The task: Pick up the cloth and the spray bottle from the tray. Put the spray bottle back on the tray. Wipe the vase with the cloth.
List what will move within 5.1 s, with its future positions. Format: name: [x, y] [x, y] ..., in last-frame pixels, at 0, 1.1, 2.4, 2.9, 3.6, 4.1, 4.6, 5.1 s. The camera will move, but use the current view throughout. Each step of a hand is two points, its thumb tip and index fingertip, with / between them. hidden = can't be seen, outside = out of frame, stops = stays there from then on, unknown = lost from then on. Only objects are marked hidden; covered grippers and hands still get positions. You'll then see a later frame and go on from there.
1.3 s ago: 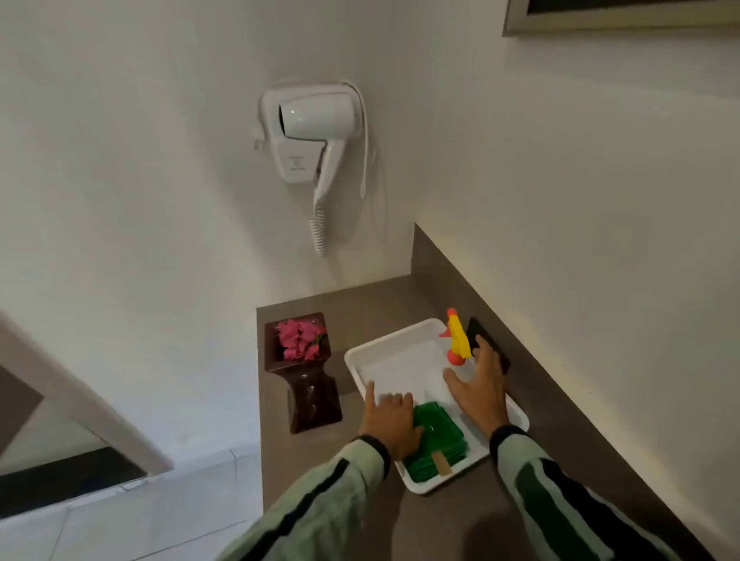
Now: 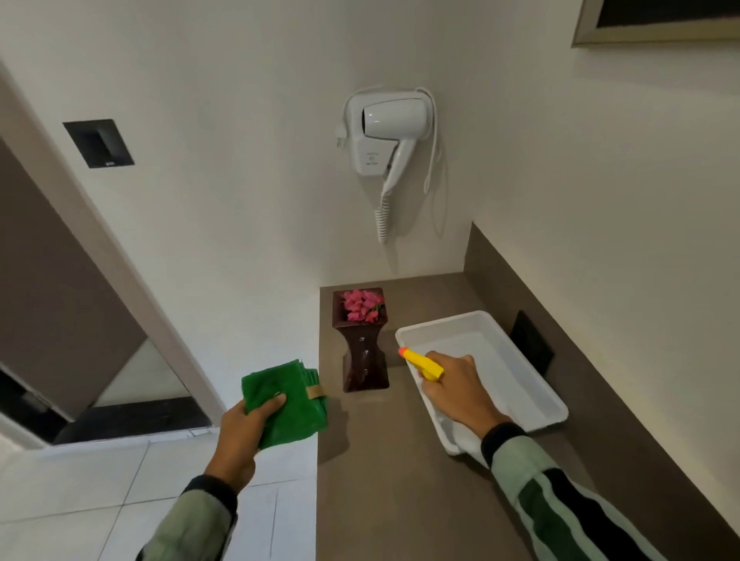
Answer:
green cloth: [286, 403] [335, 400] [343, 348] [360, 369] [320, 391] [369, 367] [340, 398] [461, 384]
white spray bottle with yellow trigger: [449, 399] [482, 347] stops
left hand: [283, 400]/[280, 392] [329, 393]/[330, 387] [340, 320]/[336, 286] [340, 321]/[337, 288] [338, 322]/[337, 288] [337, 323]/[337, 290] [309, 313]/[297, 290] [431, 399]/[419, 361]
right hand: [426, 378]/[429, 384] [478, 338]/[512, 326] [325, 370]/[363, 342] [346, 386]/[381, 366] [318, 405]/[339, 376] [343, 374]/[376, 369] [341, 399]/[348, 384] [477, 387]/[493, 378]

